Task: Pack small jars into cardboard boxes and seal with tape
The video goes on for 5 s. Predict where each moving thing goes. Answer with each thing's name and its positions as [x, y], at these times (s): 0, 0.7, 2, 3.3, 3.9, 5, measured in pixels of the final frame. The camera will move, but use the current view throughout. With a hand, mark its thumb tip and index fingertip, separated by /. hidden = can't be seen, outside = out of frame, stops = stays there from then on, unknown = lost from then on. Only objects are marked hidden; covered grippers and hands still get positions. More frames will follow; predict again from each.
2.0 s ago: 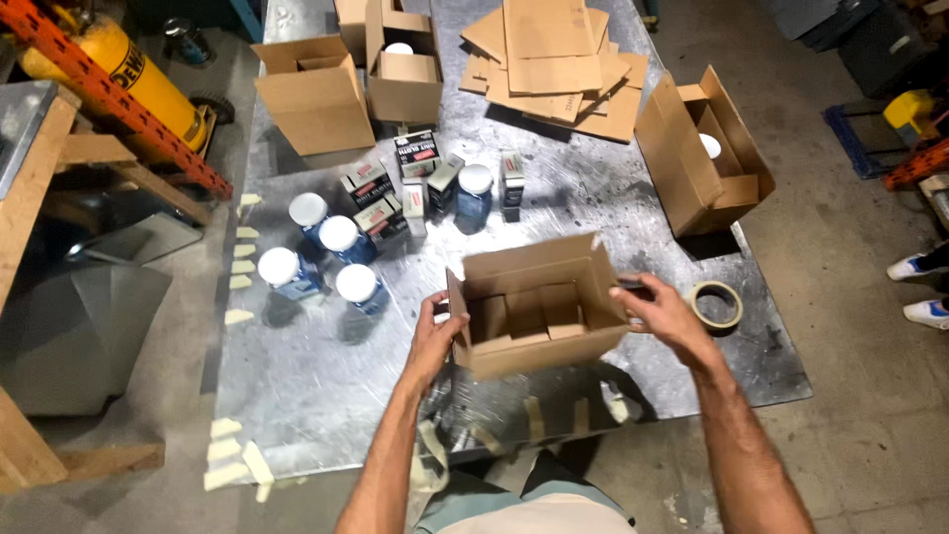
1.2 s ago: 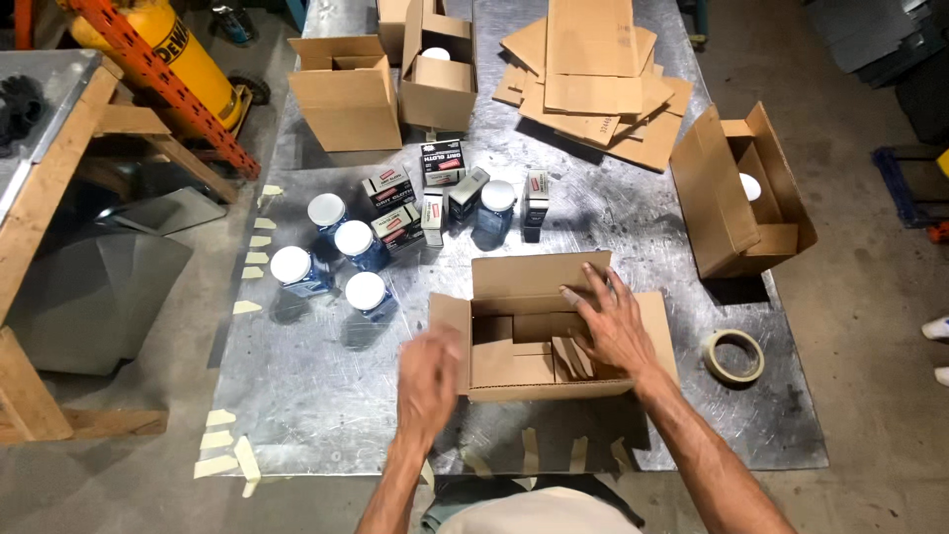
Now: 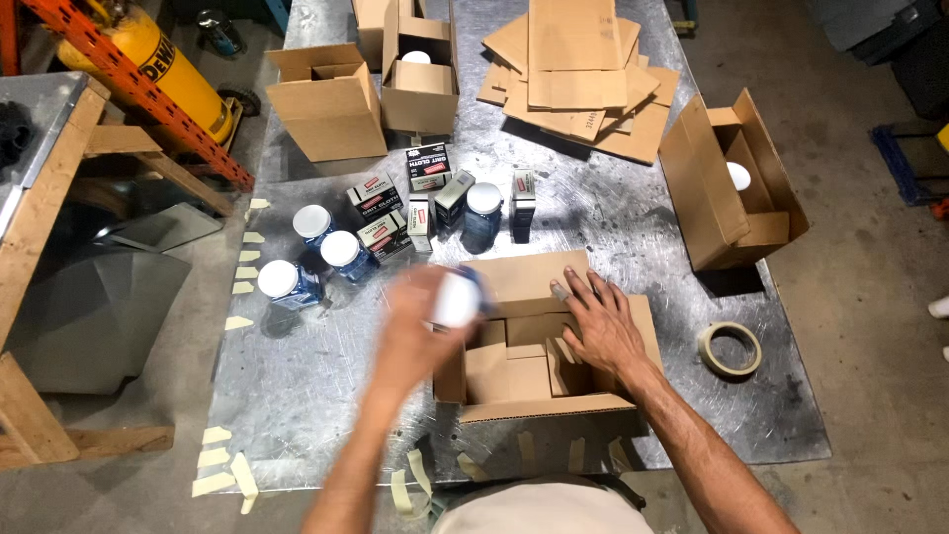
cardboard box: [541, 349] [531, 347] [533, 353] [648, 194] stops
blue jar with white lid: [460, 298] [659, 199] stops
cardboard box with printed stamp: [575, 52] [575, 52] [575, 52] [575, 52] [580, 47] [547, 5]
left hand: [477, 319]/[449, 274] [386, 318]/[399, 294] [477, 340]/[480, 335] [624, 216]/[597, 210] [551, 100]/[516, 90] [491, 102]/[474, 91]
right hand: [566, 332]/[555, 286] [627, 300]/[626, 290] [587, 358]/[622, 337] [639, 243]/[658, 214] [641, 251]/[645, 223] [644, 244]/[657, 215]

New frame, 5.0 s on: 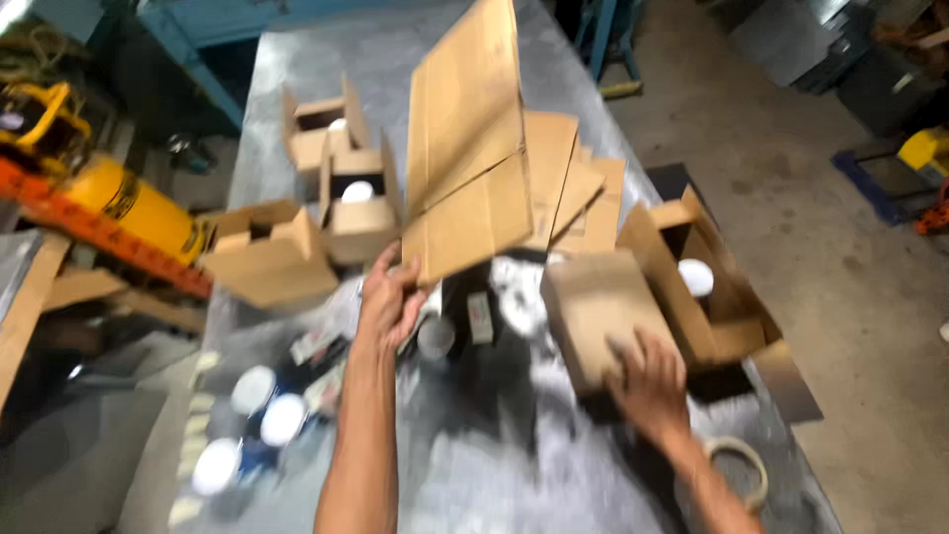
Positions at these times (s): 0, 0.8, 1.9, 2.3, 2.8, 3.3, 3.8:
cardboard box with printed stamp: [466, 148] outside outside outside outside outside outside
left hand: [419, 259]/[404, 242] outside outside outside [361, 512]/[395, 479] outside outside
right hand: [610, 372]/[617, 340] [562, 525]/[529, 489] outside/[545, 503] outside/[595, 519] outside/[607, 471] [551, 489]/[572, 446] [562, 516]/[579, 504]

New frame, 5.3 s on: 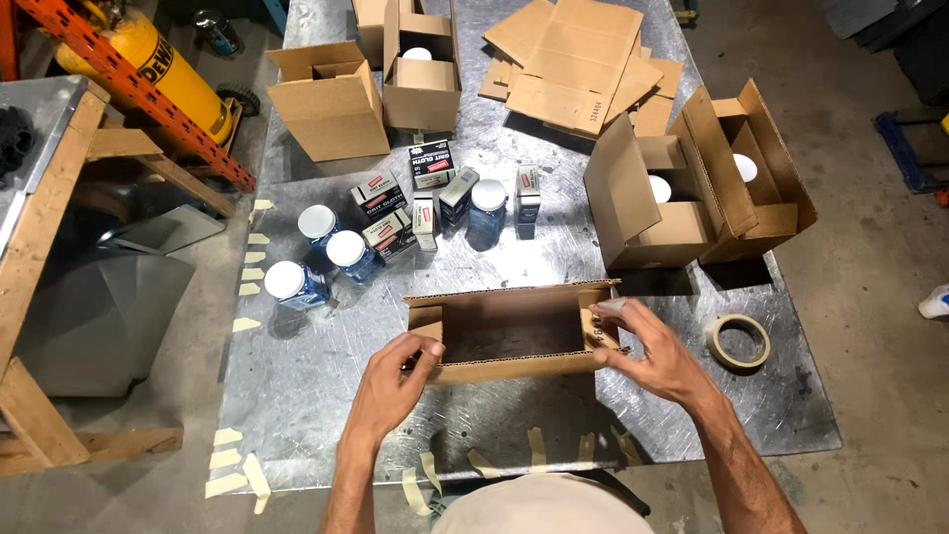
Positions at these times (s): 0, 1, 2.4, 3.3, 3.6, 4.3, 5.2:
strip of masking tape: [537, 445] [537, 445] [536, 460] outside outside hidden [515, 326]
left hand: [441, 349]/[442, 357] [451, 343]/[452, 332] [536, 430]/[524, 417] outside outside outside [476, 294]/[473, 290]
right hand: [588, 355]/[594, 312] [536, 316]/[543, 317] [542, 311]/[553, 306] [545, 307]/[543, 299] [546, 307]/[541, 300] [539, 305]/[533, 300] [532, 339]/[534, 331]

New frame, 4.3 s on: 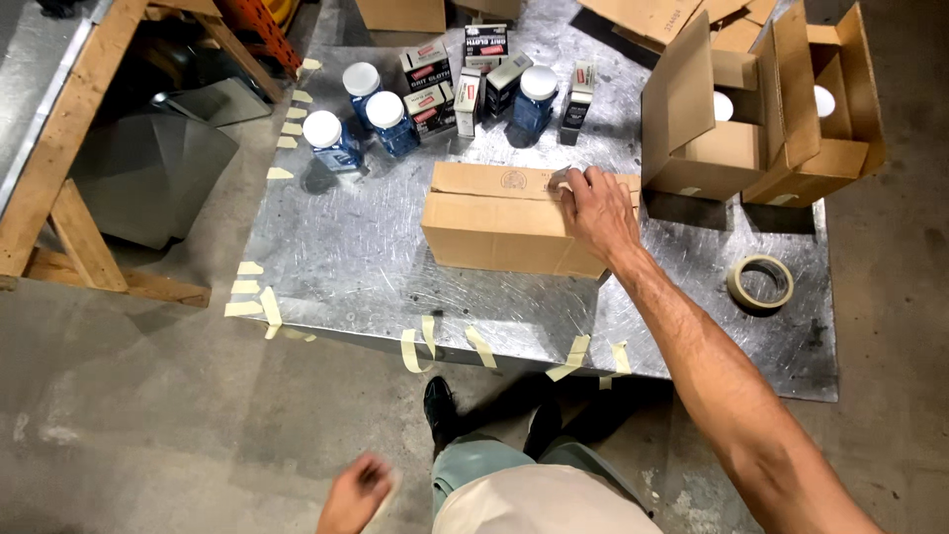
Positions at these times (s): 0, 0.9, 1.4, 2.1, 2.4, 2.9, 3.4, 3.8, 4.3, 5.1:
cardboard box with printed stamp: [526, 218] [532, 218] [534, 237] [547, 218] [554, 224] [551, 211] [551, 216] [553, 216] [555, 213] [548, 215]
strip of masking tape: hidden [535, 197] [546, 197] [562, 184] [678, 183] [689, 242] [537, 216] [486, 194] [497, 183] [492, 199]
left hand: [390, 478]/[386, 473] [507, 166]/[504, 164] [474, 179]/[472, 182] [496, 199]/[488, 199] [482, 232]/[455, 188] [481, 224]/[434, 162] [478, 220]/[472, 200] [468, 223]/[474, 194] [469, 226]/[470, 203] [460, 218]/[483, 214]
right hand: [567, 192]/[562, 187] [552, 221]/[556, 217] [560, 209]/[557, 193] [592, 184]/[601, 183] [718, 164]/[726, 134] [758, 217]/[754, 174] [553, 202]/[540, 191] [501, 201]/[508, 176] [510, 195]/[513, 183] [514, 195]/[512, 173]

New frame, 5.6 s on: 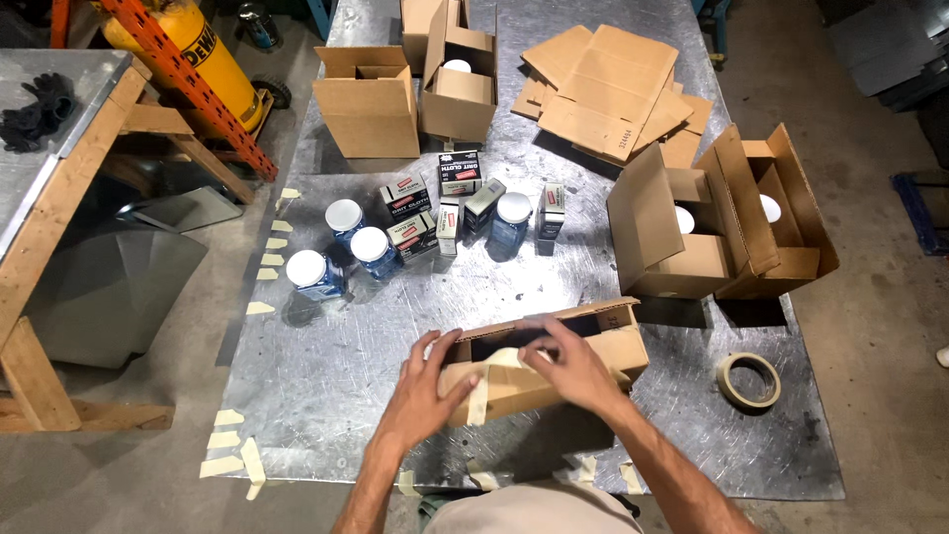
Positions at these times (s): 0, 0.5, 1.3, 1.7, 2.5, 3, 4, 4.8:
strip of masking tape: [497, 363] [509, 354] [504, 360] [501, 354] [493, 355] [494, 356] [551, 348] [560, 354]
left hand: [475, 379]/[460, 331] [470, 362]/[483, 345] [484, 372]/[484, 372] [479, 352]/[475, 356] [449, 352]/[439, 348] [442, 333]/[430, 335] [503, 354]/[487, 365] [504, 355]/[488, 363]
right hand: [521, 354]/[517, 331] [528, 347]/[533, 333] [517, 354]/[529, 348] [525, 353]/[526, 349] [522, 352]/[536, 352] [522, 352]/[535, 352] [580, 343]/[593, 335] [627, 356]/[631, 337]

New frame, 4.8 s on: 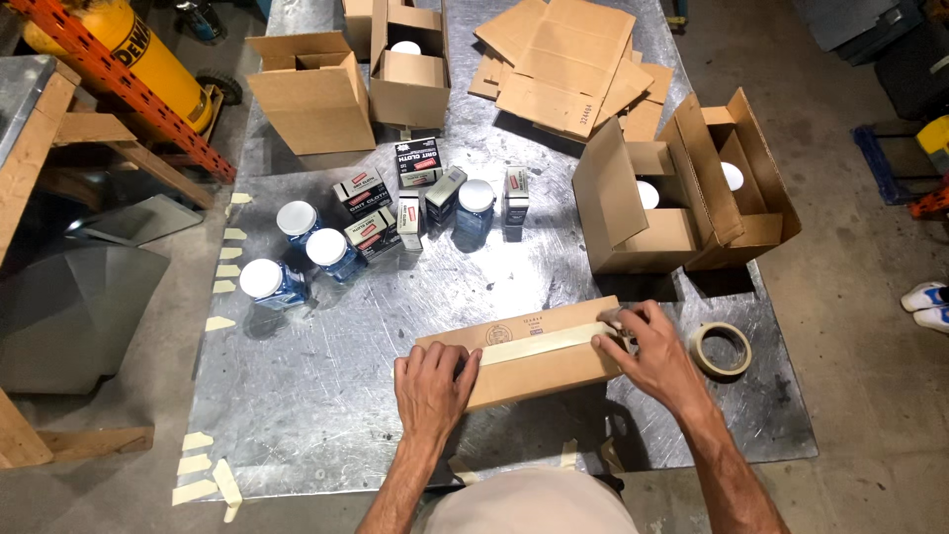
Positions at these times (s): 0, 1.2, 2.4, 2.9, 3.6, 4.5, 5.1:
cardboard box with printed stamp: [519, 353] [533, 351] [523, 354] [526, 350] [524, 347] [521, 353] [506, 335]
strip of masking tape: [534, 344] [539, 341] [525, 341] [528, 342] [523, 337] [519, 346] [508, 374]
left hand: [476, 352]/[461, 362] [482, 350]/[466, 349] [515, 399]/[487, 343] [481, 406]/[461, 354] [472, 402]/[437, 354] [422, 366]/[414, 353] [403, 384]/[390, 334]
right hand: [601, 340]/[604, 320] [616, 331]/[645, 300] [513, 398]/[510, 352] [526, 397]/[552, 336] [592, 358]/[622, 325] [619, 326]/[618, 322] [618, 366]/[605, 344]

